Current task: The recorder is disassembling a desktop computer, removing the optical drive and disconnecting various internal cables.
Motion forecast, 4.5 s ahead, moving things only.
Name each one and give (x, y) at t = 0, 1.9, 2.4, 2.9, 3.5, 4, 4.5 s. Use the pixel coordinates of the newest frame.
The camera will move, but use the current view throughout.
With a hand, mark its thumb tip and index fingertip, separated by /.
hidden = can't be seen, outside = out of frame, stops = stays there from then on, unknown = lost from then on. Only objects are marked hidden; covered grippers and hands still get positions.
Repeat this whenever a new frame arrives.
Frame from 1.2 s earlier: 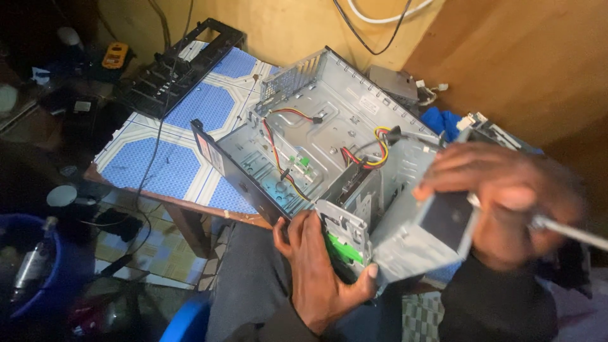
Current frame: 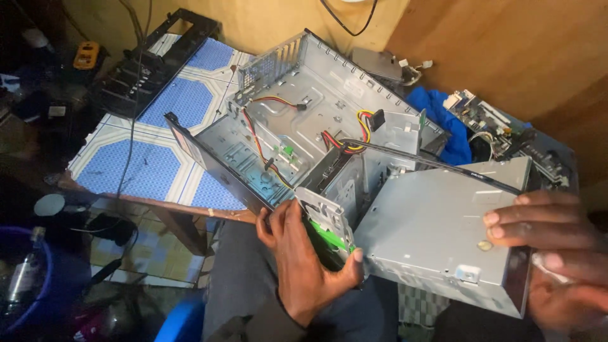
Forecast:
silver optical drive: (445, 233) hidden hidden hidden (352, 63) (286, 101) (279, 135)
clear-handled screwdriver: (551, 268) hidden hidden hidden outside (448, 115) (422, 238)
black SATA data cable: (437, 165) hidden hidden hidden hidden hidden (320, 127)
left hand: (361, 252)/(296, 200) (370, 259)/(303, 198) (365, 256)/(301, 198) (409, 184)/(345, 88) (293, 129)/(305, 102) (215, 121)/(252, 103) (222, 133)/(268, 133)

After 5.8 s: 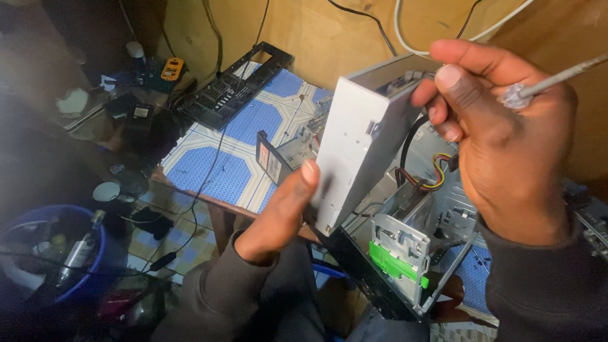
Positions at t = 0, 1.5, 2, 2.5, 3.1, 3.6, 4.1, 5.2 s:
silver optical drive: (366, 143) (336, 143) (324, 132) (330, 135) (338, 135) (341, 134) (351, 138) (330, 133)
clear-handled screwdriver: (546, 84) (487, 196) (431, 163) (410, 157) (412, 156) (435, 121) hidden (413, 171)
black SATA data cable: (413, 128) (382, 159) (391, 155) (391, 154) (401, 156) (460, 132) (527, 94) (580, 102)
left hand: (308, 162)/(345, 151) (326, 178)/(294, 139) (327, 178)/(284, 141) (335, 177)/(290, 136) (342, 177)/(299, 136) (345, 179)/(301, 138) (352, 185)/(309, 142) (336, 177)/(293, 139)
right hand: (449, 73)/(439, 49) (405, 172)/(392, 158) (411, 168)/(399, 162) (394, 169)/(391, 170) (387, 170)/(381, 173) (411, 127)/(403, 122) (531, 47)/(493, 46) (394, 187)/(386, 184)

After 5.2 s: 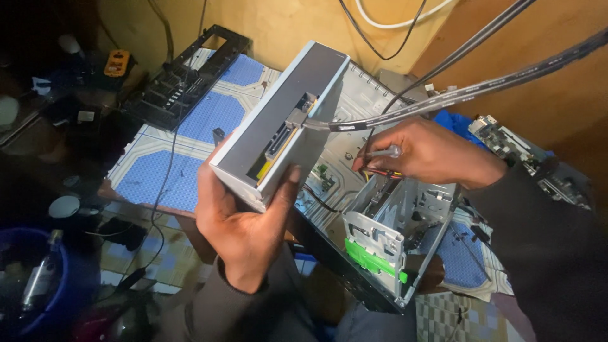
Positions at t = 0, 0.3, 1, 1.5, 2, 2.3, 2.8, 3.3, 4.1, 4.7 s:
silver optical drive: (282, 125) (289, 130) (287, 128) (284, 127) (281, 123) (280, 124) (275, 131) (247, 164) (339, 178) (330, 215)
clear-handled screwdriver: (385, 153) (421, 107) (378, 149) (384, 128) (390, 106) (484, 53) (504, 83) (456, 184) (478, 228) outside
black SATA data cable: (551, 62) (572, 141) (566, 135) (560, 176) (557, 136) (562, 164) (604, 169) (545, 4) outside (87, 214)
left hand: (295, 175)/(240, 137) (300, 178)/(245, 139) (300, 177)/(244, 137) (296, 175)/(240, 136) (295, 172)/(236, 136) (296, 177)/(232, 134) (293, 190)/(226, 147) (178, 212)/(168, 173) (248, 197)/(278, 155) (298, 212)/(338, 203)
right hand: (366, 172)/(358, 169) (385, 109)/(382, 109) (371, 159)/(363, 162) (371, 154)/(373, 155) (380, 134)/(375, 132) (434, 62)/(441, 55) (449, 105)/(425, 97) (418, 209)/(382, 192) (435, 249)/(408, 247) outside/(393, 246)

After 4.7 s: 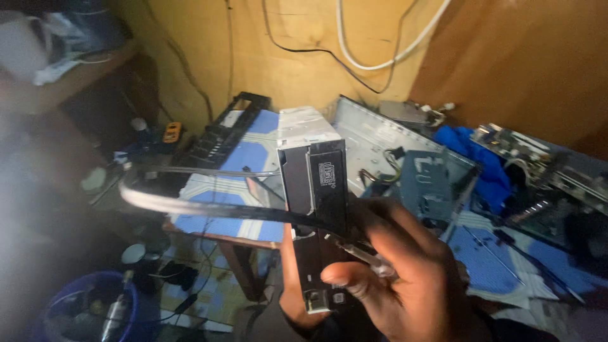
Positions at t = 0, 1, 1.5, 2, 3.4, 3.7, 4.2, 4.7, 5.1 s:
silver optical drive: (313, 204) (310, 197) (267, 177) (367, 158) (472, 109) (474, 119) (471, 126) (477, 127) (476, 131)
clear-handled screwdriver: (363, 255) (363, 283) (333, 284) (497, 214) (532, 103) (531, 121) (525, 129) (540, 138) (541, 151)
black SATA data cable: (181, 206) (202, 181) (143, 231) (465, 325) (458, 79) (463, 80) (501, 102) (498, 93) (496, 85)
left hand: (301, 213)/(330, 205) (273, 212)/(316, 195) (283, 250)/(316, 213) unknown
right hand: (326, 274)/(339, 208) (333, 246)/(337, 208) (330, 264)/(352, 206) (489, 216)/(461, 183) (518, 106)/(523, 92) (517, 119)/(515, 112) (508, 129)/(502, 131) (514, 148)/(517, 140) (514, 159)/(527, 141)

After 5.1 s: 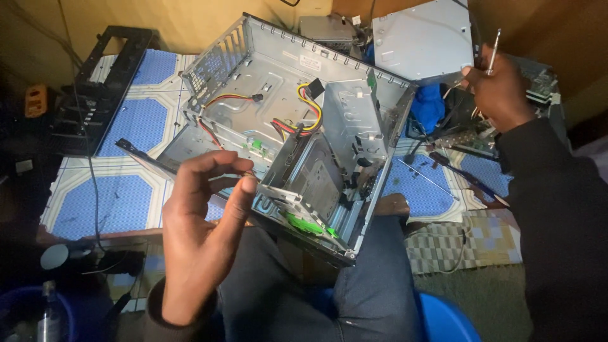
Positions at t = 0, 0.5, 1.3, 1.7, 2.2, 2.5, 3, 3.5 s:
clear-handled screwdriver: (493, 54) (506, 101) (386, 246) (369, 210) (345, 162) (351, 158) (365, 149) (343, 174)
left hand: (252, 183)/(231, 158) (260, 182)/(242, 156) (299, 205)/(262, 153) (319, 211)/(252, 150) (321, 208)/(264, 153) (256, 167)/(272, 157) (284, 148)/(302, 137) (284, 143)/(302, 134)
right hand: (465, 69)/(477, 44) (477, 105)/(476, 97) (354, 240)/(355, 215) (330, 250)/(332, 233) (322, 168)/(308, 137) (326, 166)/(311, 132) (341, 149)/(332, 132) (315, 181)/(314, 133)

